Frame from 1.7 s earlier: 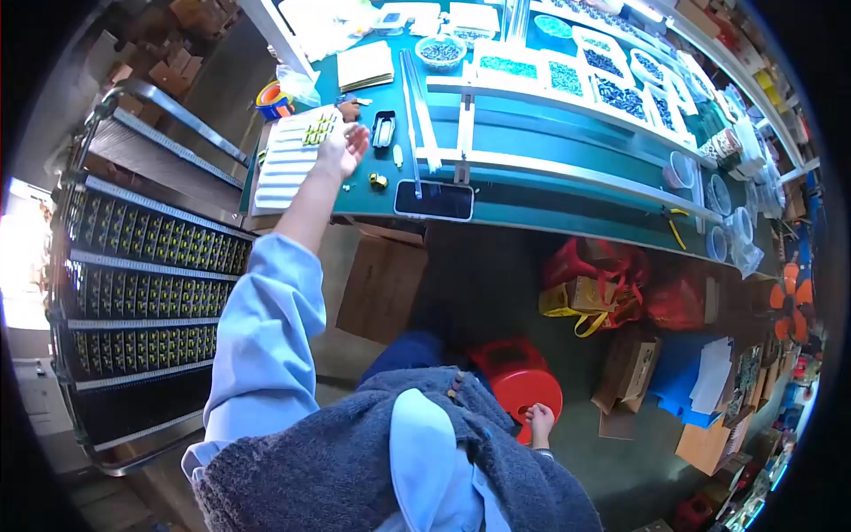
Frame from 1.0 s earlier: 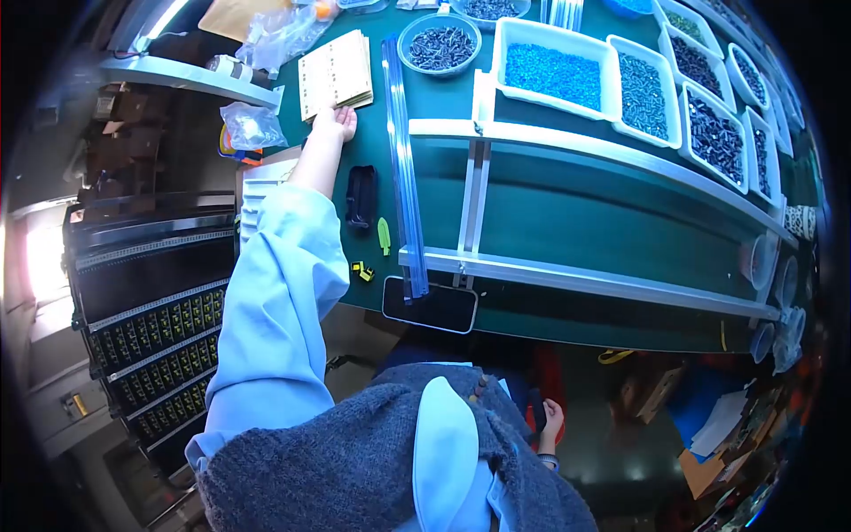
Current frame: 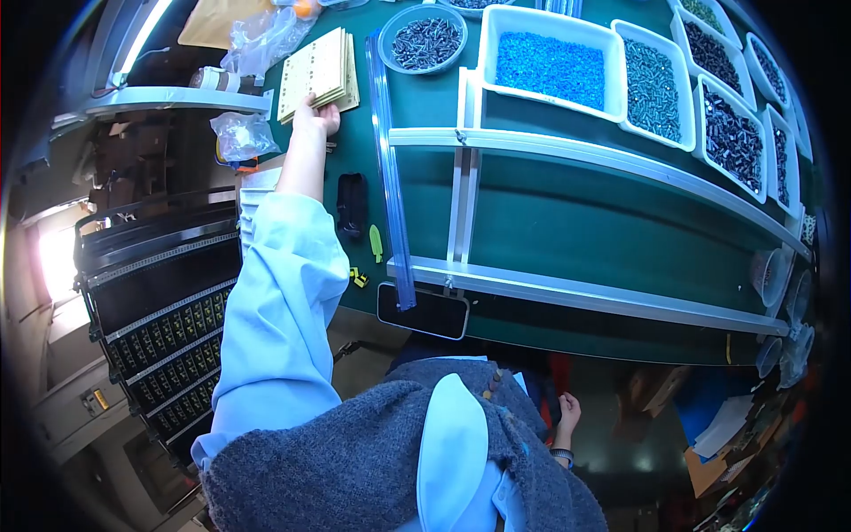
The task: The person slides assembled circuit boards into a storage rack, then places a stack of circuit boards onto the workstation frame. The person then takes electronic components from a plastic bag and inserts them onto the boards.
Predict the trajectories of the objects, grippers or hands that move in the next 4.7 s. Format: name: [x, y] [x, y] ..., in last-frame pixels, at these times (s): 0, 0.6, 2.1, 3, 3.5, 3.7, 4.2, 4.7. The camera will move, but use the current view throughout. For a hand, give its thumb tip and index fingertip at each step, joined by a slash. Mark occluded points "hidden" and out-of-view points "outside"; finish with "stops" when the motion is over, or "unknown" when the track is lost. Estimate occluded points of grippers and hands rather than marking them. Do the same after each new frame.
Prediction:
tan circuit board: [312, 73] [304, 75] [600, 289] [620, 239] [577, 234] [577, 230] [569, 223] [577, 229]
tan circuit board: hidden hidden hidden [419, 273] [407, 275] [420, 275] [456, 274] [577, 340]
left hand: [311, 94]/[319, 95] [301, 93]/[306, 88] [530, 268]/[580, 265] [342, 296]/[380, 267] [336, 303]/[368, 273] unknown
right hand: [563, 395]/[565, 391] [559, 395]/[561, 392] [646, 309]/[668, 274] [658, 259]/[657, 244] [621, 241]/[617, 226] [620, 239]/[617, 225] [609, 234]/[614, 220] [585, 299]/[574, 288]

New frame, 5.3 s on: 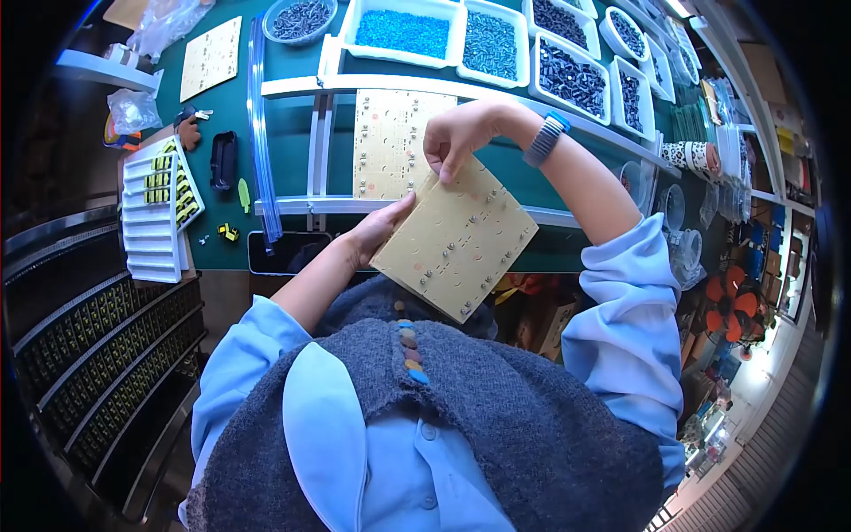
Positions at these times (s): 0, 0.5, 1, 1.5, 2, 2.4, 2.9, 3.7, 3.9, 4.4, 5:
tan circuit board: [455, 239] [503, 166] [536, 152] [513, 159] [503, 157] [497, 156] [492, 147] stops
tan circuit board: hidden [397, 186] [346, 185] [346, 186] [347, 188] [379, 195] [422, 207] [491, 225] [541, 181] [580, 176] [569, 172]
tan circuit board: hidden hidden hidden hidden hidden hidden hidden [423, 240] [427, 196] [406, 177] hidden
left hand: [409, 195]/[435, 208] [354, 156]/[391, 160] [284, 179]/[320, 166] stops
right hand: [448, 187]/[448, 174] [529, 114]/[531, 116] [575, 168]/[569, 158] [551, 187]/[551, 179] [541, 183]/[542, 177] [536, 181]/[537, 178] [507, 152]/[503, 143] [517, 174]/[521, 163] [579, 159]/[578, 157] [600, 205]/[599, 197] [593, 196]/[594, 190]

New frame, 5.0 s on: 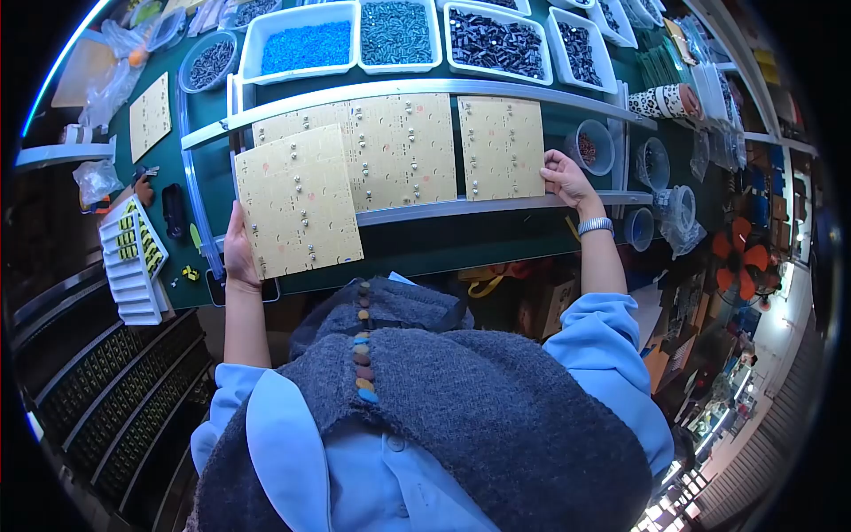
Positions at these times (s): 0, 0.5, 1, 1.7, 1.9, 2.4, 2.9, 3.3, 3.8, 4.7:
tan circuit board: hidden hidden hidden [449, 205] [513, 215] [573, 202] [568, 155] [580, 225] [581, 166] [558, 150]
right hand: [541, 169]/[543, 162] [540, 167]/[542, 160] [565, 146]/[553, 150] [604, 157]/[599, 151] [595, 151]/[583, 138] [607, 193]/[599, 188] [597, 169]/[594, 162] [598, 186]/[584, 179] [619, 174]/[612, 166] [588, 141]/[583, 137]

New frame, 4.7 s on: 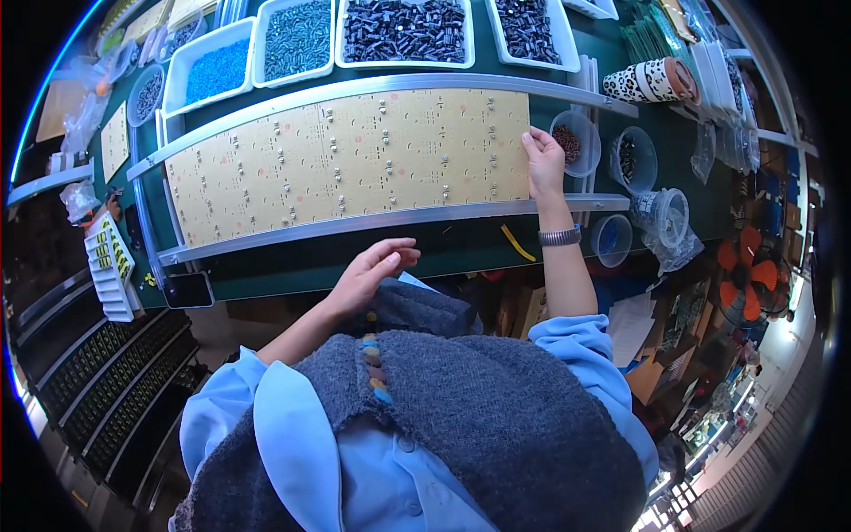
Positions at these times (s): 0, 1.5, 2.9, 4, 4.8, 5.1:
left hand: [398, 255]/[414, 242] [252, 303]/[247, 302] [265, 323]/[272, 312] [263, 260]/[265, 250] [247, 279]/[254, 279] [239, 278]/[244, 274]
right hand: [525, 133]/[522, 128] [377, 366]/[399, 373] [387, 226]/[389, 220] [280, 231]/[280, 227] [259, 277]/[251, 275] [247, 268]/[241, 266]

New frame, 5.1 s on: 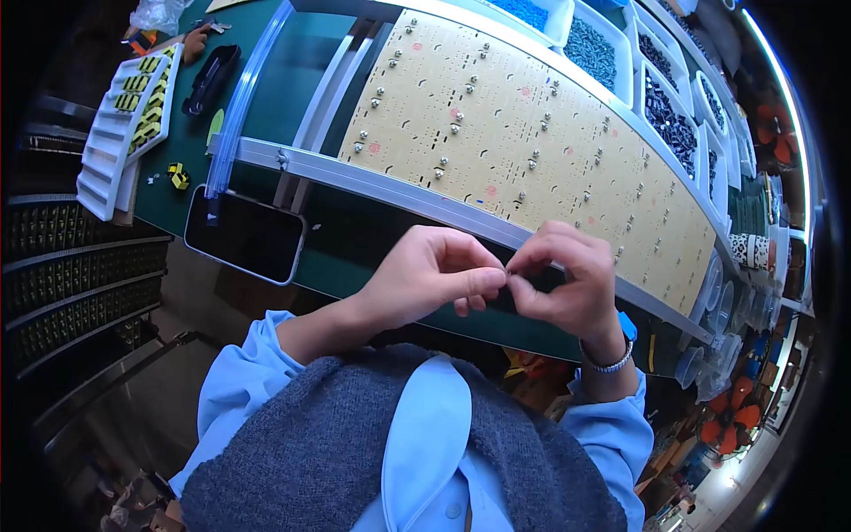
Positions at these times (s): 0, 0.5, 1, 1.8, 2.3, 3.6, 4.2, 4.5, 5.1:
small metal electronic component: [508, 274] [521, 206] [525, 202] hidden hidden hidden hidden hidden hidden
small metal electronic component: hidden hidden hidden [304, 265] [410, 286] [529, 221] [521, 202] [519, 205] hidden
left hand: [502, 284]/[498, 280] [441, 253]/[443, 243] [443, 295]/[444, 286] [369, 351]/[363, 348] [405, 276]/[416, 267] [481, 269]/[485, 215] [473, 261]/[480, 193] [472, 260]/[480, 194] [510, 281]/[521, 219]
right hand: [518, 274]/[520, 265] [529, 214]/[535, 209] [528, 207]/[534, 204] [341, 288]/[342, 278] [435, 291]/[425, 277] [535, 228]/[543, 221] [528, 210]/[537, 208] [536, 217]/[535, 212] [641, 293]/[645, 285]

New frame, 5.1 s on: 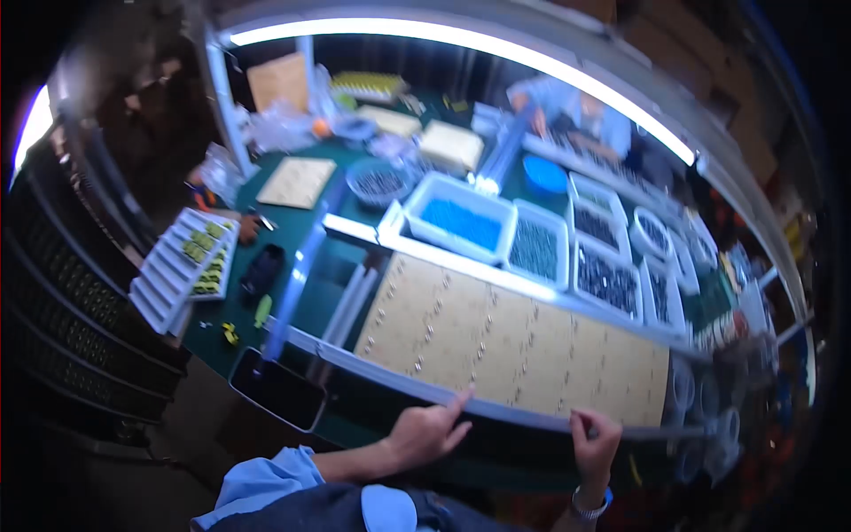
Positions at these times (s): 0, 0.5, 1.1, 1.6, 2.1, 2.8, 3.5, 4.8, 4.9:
left hand: [468, 428]/[470, 387] [472, 432]/[472, 388] [465, 442]/[462, 391] [443, 455]/[443, 405] [436, 466]/[447, 425] [219, 158]/[228, 148] outside [412, 492]/[404, 451] [417, 494]/[407, 450]
right hand: [575, 418]/[578, 411] [566, 426]/[567, 419] [541, 429]/[544, 420] [507, 407]/[509, 397] [496, 418]/[498, 408] [548, 401]/[551, 390] [569, 287]/[569, 278] [432, 490]/[430, 481] [429, 486]/[428, 476]

